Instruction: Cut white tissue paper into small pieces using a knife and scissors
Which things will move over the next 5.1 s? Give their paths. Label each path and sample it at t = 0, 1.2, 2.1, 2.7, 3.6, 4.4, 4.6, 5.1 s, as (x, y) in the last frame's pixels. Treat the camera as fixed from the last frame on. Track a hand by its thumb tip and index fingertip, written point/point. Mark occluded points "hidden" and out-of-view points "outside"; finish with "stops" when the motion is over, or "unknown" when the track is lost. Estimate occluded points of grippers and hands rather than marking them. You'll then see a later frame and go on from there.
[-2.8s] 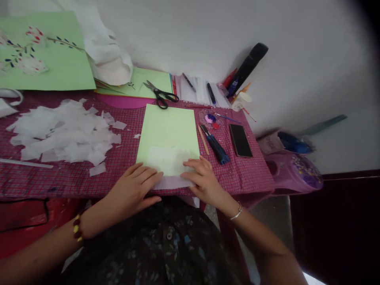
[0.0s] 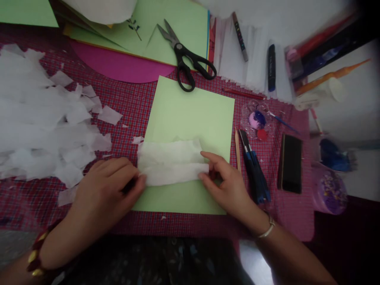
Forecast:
white tissue paper sheet: (172, 162) (172, 167) (172, 166) (172, 165) (171, 165) (172, 166) (171, 169) (165, 194)
left hand: (142, 175)/(136, 184) (148, 184)/(137, 197) (149, 183)/(134, 193) (149, 182)/(159, 168) (149, 183)/(156, 166) (144, 179)/(149, 165) (139, 183)/(147, 173) (178, 226)/(183, 228)
right hand: (203, 173)/(199, 154) (203, 178)/(201, 180) (203, 176)/(196, 163) (203, 177)/(189, 166) (203, 177)/(191, 161) (202, 177)/(193, 159) (203, 180)/(194, 163) (192, 225)/(185, 209)

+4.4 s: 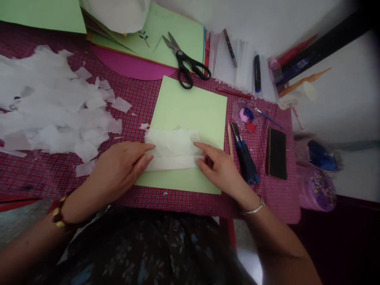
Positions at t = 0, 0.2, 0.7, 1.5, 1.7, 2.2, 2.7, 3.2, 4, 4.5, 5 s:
white tissue paper sheet: (173, 150) (173, 150) (169, 164) (178, 134) (179, 145) (187, 151) (171, 161) (172, 154) (175, 153) (175, 153) (177, 164)
left hand: (149, 157)/(153, 149) (146, 158)/(152, 153) (179, 190)/(183, 193) (151, 95)/(158, 115) (166, 125)/(166, 125) (145, 154)/(146, 158) (147, 181)/(149, 181) (150, 152)/(140, 159) (154, 156)/(167, 154) (162, 155)/(168, 152) (168, 164)/(172, 152)
right hand: (199, 160)/(191, 144) (200, 161)/(192, 146) (190, 194)/(185, 171) (208, 130)/(204, 131) (202, 129)/(201, 131) (224, 154)/(219, 153) (200, 175)/(195, 177) (195, 150)/(202, 160) (194, 148)/(188, 136) (193, 147)/(189, 147) (195, 162)/(188, 162)

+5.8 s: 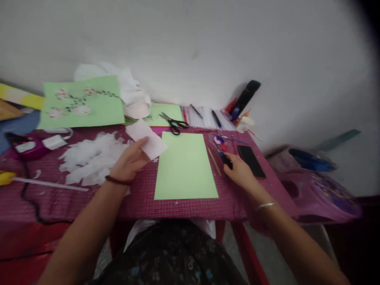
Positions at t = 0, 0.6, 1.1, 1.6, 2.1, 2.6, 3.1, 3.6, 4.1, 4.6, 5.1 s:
white tissue paper sheet: (146, 139) (132, 136) (136, 137) (138, 138) (138, 138) (145, 142) (146, 145) (140, 143) (136, 144) (148, 142) (147, 142)
blue and black utility knife: (224, 158) (186, 166) (186, 167) (187, 167) (188, 168) (188, 169) (190, 166) (190, 168) stops
left hand: (148, 138)/(150, 136) (134, 135)/(136, 130) (138, 136)/(142, 131) (141, 137)/(143, 132) (140, 137)/(141, 133) (150, 141)/(153, 139) (152, 151)/(151, 146) (156, 153)/(155, 151) (157, 154)/(153, 156) (158, 152)/(158, 147) (156, 149)/(155, 148)
right hand: (223, 164)/(221, 153) (189, 165)/(177, 158) (188, 166)/(176, 159) (189, 166)/(177, 160) (189, 166)/(178, 161) stops

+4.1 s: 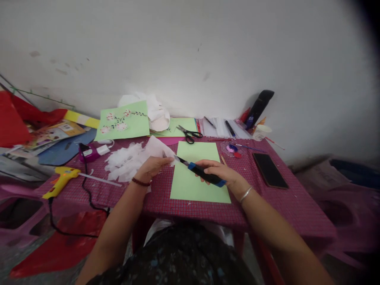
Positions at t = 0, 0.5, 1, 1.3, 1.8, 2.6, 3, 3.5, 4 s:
white tissue paper sheet: (159, 150) (169, 149) (168, 149) (166, 149) (171, 151) (175, 154) stops
left hand: (175, 159)/(172, 161) (176, 157)/(176, 154) (174, 155)/(173, 155) (173, 153)/(173, 154) (176, 154)/(176, 156) (180, 156)/(182, 157) (178, 156)/(177, 155) (173, 152)/(173, 151) (171, 149)/(171, 153)

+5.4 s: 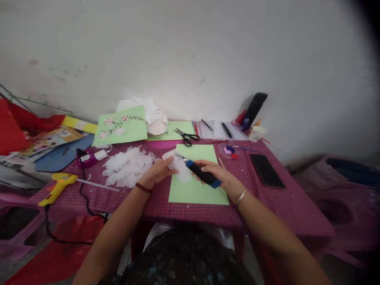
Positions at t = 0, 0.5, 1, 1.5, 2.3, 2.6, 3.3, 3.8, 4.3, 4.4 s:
white tissue paper sheet: (176, 163) (177, 164) (174, 162) (175, 163) (175, 167) (180, 168) (187, 162) (190, 166) (186, 162) (187, 163)
blue and black utility knife: (200, 172) (200, 172) (202, 169) (201, 164) (203, 169) stops
left hand: (175, 158)/(178, 158) (177, 159)/(179, 159) (173, 157)/(175, 159) (177, 168)/(179, 162) (178, 173)/(173, 173) (179, 169)/(181, 161) (180, 164)/(177, 164) (183, 172)/(183, 172) (179, 163)/(178, 158) (179, 161)/(178, 158)
right hand: (201, 170)/(192, 165) (200, 170)/(192, 165) (204, 168)/(195, 162) (208, 170)/(202, 162) (176, 166)/(171, 164) (180, 160)/(180, 160) (187, 150)/(193, 150) (195, 155)/(200, 154) (195, 162)/(196, 159) (195, 162)/(195, 160)

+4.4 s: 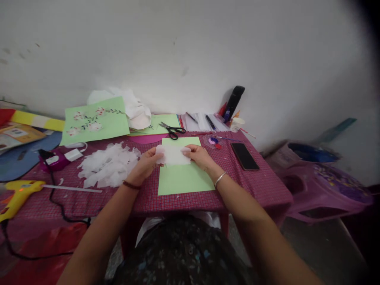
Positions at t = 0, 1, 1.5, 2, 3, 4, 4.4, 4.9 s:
white tissue paper sheet: (174, 155) (173, 157) (172, 158) (174, 157) (172, 158) (165, 153) (144, 147) (143, 146)
blue and black utility knife: (191, 159) (191, 159) (191, 159) (191, 159) (191, 159) (191, 159) (191, 154) (194, 151)
small white tissue piece: hidden (176, 148) (176, 148) (176, 148) (176, 148) (176, 148) (176, 148) (184, 133)
left hand: (166, 155)/(165, 152) (157, 157)/(155, 158) (154, 157)/(150, 158) (162, 157)/(161, 155) (153, 152)/(154, 159) (166, 150)/(167, 150) (149, 146)/(145, 148) (144, 146)/(140, 148)
right hand: (182, 154)/(182, 152) (187, 154)/(187, 156) (187, 157)/(186, 160) (183, 157)/(182, 154) (189, 154)/(186, 156) (173, 159)/(179, 160) (191, 159)/(190, 151) (193, 152)/(187, 152)

